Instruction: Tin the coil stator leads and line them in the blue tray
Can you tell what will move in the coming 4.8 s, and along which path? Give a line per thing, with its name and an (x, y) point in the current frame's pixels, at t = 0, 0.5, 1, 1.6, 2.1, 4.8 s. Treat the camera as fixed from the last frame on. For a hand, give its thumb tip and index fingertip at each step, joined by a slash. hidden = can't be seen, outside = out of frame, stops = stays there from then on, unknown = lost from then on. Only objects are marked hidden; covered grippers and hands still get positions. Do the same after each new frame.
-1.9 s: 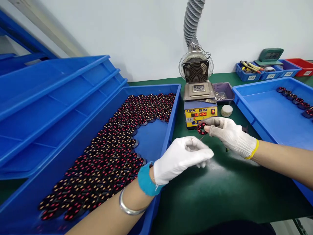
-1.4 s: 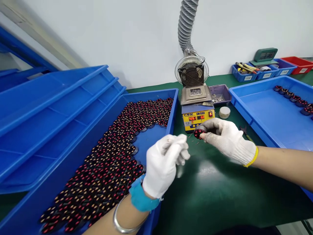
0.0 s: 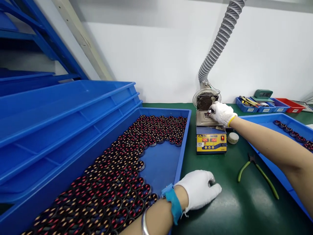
black coil stator with red and copper windings: (210, 112) (209, 116) (202, 143) (216, 112) (217, 106) (285, 124)
left hand: (222, 188)/(217, 188) (216, 159)/(212, 156) (206, 148)/(204, 146) (212, 152)/(209, 154) (214, 153)/(211, 156) unknown
right hand: (209, 114)/(210, 111) (210, 116)/(213, 115) (202, 144)/(198, 138) (216, 114)/(216, 112) (217, 108)/(216, 106) (277, 134)/(281, 127)

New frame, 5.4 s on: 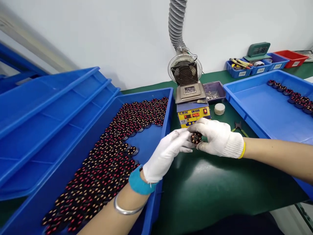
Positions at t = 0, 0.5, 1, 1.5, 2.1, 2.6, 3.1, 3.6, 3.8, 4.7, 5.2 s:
black coil stator with red and copper windings: (196, 138) (185, 135) (192, 137) (194, 134) (195, 129) (193, 130) (193, 130) (191, 77) (188, 80) (179, 100) (181, 121)
left hand: (191, 135)/(194, 133) (191, 135)/(187, 132) (193, 143)/(187, 130) (193, 148)/(190, 158) (202, 150)/(192, 159) (197, 143)/(188, 151) (189, 137)/(189, 146) (206, 158)/(204, 160) (204, 158)/(202, 157) (187, 131)/(185, 125) (182, 129)/(184, 131)
right hand: (195, 145)/(188, 131) (195, 150)/(185, 133) (192, 141)/(187, 134) (195, 136)/(192, 132) (192, 131)/(194, 127) (192, 131)/(193, 127) (193, 135)/(191, 128) (192, 80)/(192, 75) (190, 83)/(189, 78) (177, 102)/(180, 96) (180, 121)/(180, 119)

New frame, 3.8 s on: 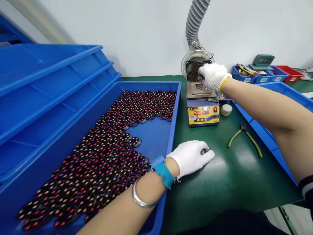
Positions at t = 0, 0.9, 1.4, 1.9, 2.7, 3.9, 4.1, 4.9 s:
black coil stator with red and copper windings: (201, 78) (194, 95) (197, 115) (201, 81) (206, 75) (280, 100) hidden hidden
black coil stator with red and copper windings: (134, 142) (134, 142) (134, 142) (134, 142) hidden hidden hidden (195, 129)
left hand: (215, 154)/(209, 154) (203, 125)/(198, 120) (198, 123)/(198, 125) (202, 122)/(200, 128) (170, 117)/(159, 127) unknown
right hand: (203, 81)/(202, 76) (192, 96)/(195, 92) (195, 115)/(195, 114) (200, 80)/(204, 80) (204, 75)/(208, 78) (272, 107)/(274, 105) (273, 109)/(277, 108) (202, 147)/(200, 144)

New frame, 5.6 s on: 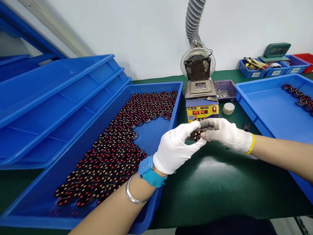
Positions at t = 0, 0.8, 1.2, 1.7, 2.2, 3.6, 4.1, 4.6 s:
black coil stator with red and copper windings: (197, 135) (198, 127) (200, 125) (206, 108) (199, 74) (187, 101) (204, 72) (203, 78)
left hand: (203, 140)/(200, 122) (206, 144)/(204, 130) (208, 145)/(191, 147) (205, 138)/(200, 148) (208, 152)/(204, 154) (191, 121)/(192, 122) (187, 118)/(187, 117) (169, 125)/(169, 114)
right hand: (201, 137)/(194, 129) (203, 125)/(200, 120) (201, 125)/(200, 119) (208, 107)/(206, 99) (202, 75)/(202, 71) (193, 99)/(193, 95) (205, 73)/(208, 72) (204, 77)/(208, 76)

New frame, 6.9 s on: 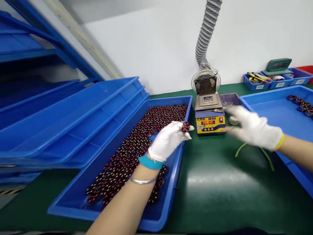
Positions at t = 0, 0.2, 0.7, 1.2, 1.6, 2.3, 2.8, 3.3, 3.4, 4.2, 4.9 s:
black coil stator with red and copper windings: (185, 127) (207, 140) (207, 141) (203, 137) (200, 134) (206, 137) (210, 136) (209, 134) (210, 132) (213, 112) (207, 95)
left hand: (184, 125)/(185, 126) (201, 134)/(202, 136) (214, 145)/(209, 140) (209, 140)/(203, 132) (205, 137)/(200, 131) (211, 144)/(202, 128) (208, 148)/(208, 155) (217, 150)/(214, 142) (216, 151)/(210, 151) (213, 143)/(208, 152) (215, 150)/(208, 157)

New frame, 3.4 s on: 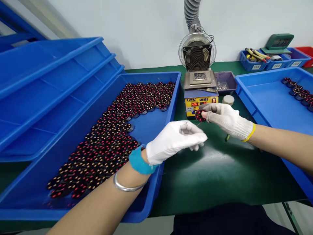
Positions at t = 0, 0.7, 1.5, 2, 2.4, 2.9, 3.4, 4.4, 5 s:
black coil stator with red and copper windings: (201, 116) (206, 92) (199, 73) (193, 87) (185, 106) (191, 112) (189, 116) (201, 71) (202, 71)
left hand: (208, 138)/(201, 137) (205, 129)/(198, 137) (206, 135)/(198, 143) (203, 128)/(198, 129) (189, 113)/(188, 116) (196, 120)/(191, 114) (186, 115)/(184, 115) (200, 126)/(197, 120) (196, 121)/(195, 116)
right hand: (200, 114)/(201, 115) (206, 92)/(207, 91) (200, 74)/(200, 65) unknown

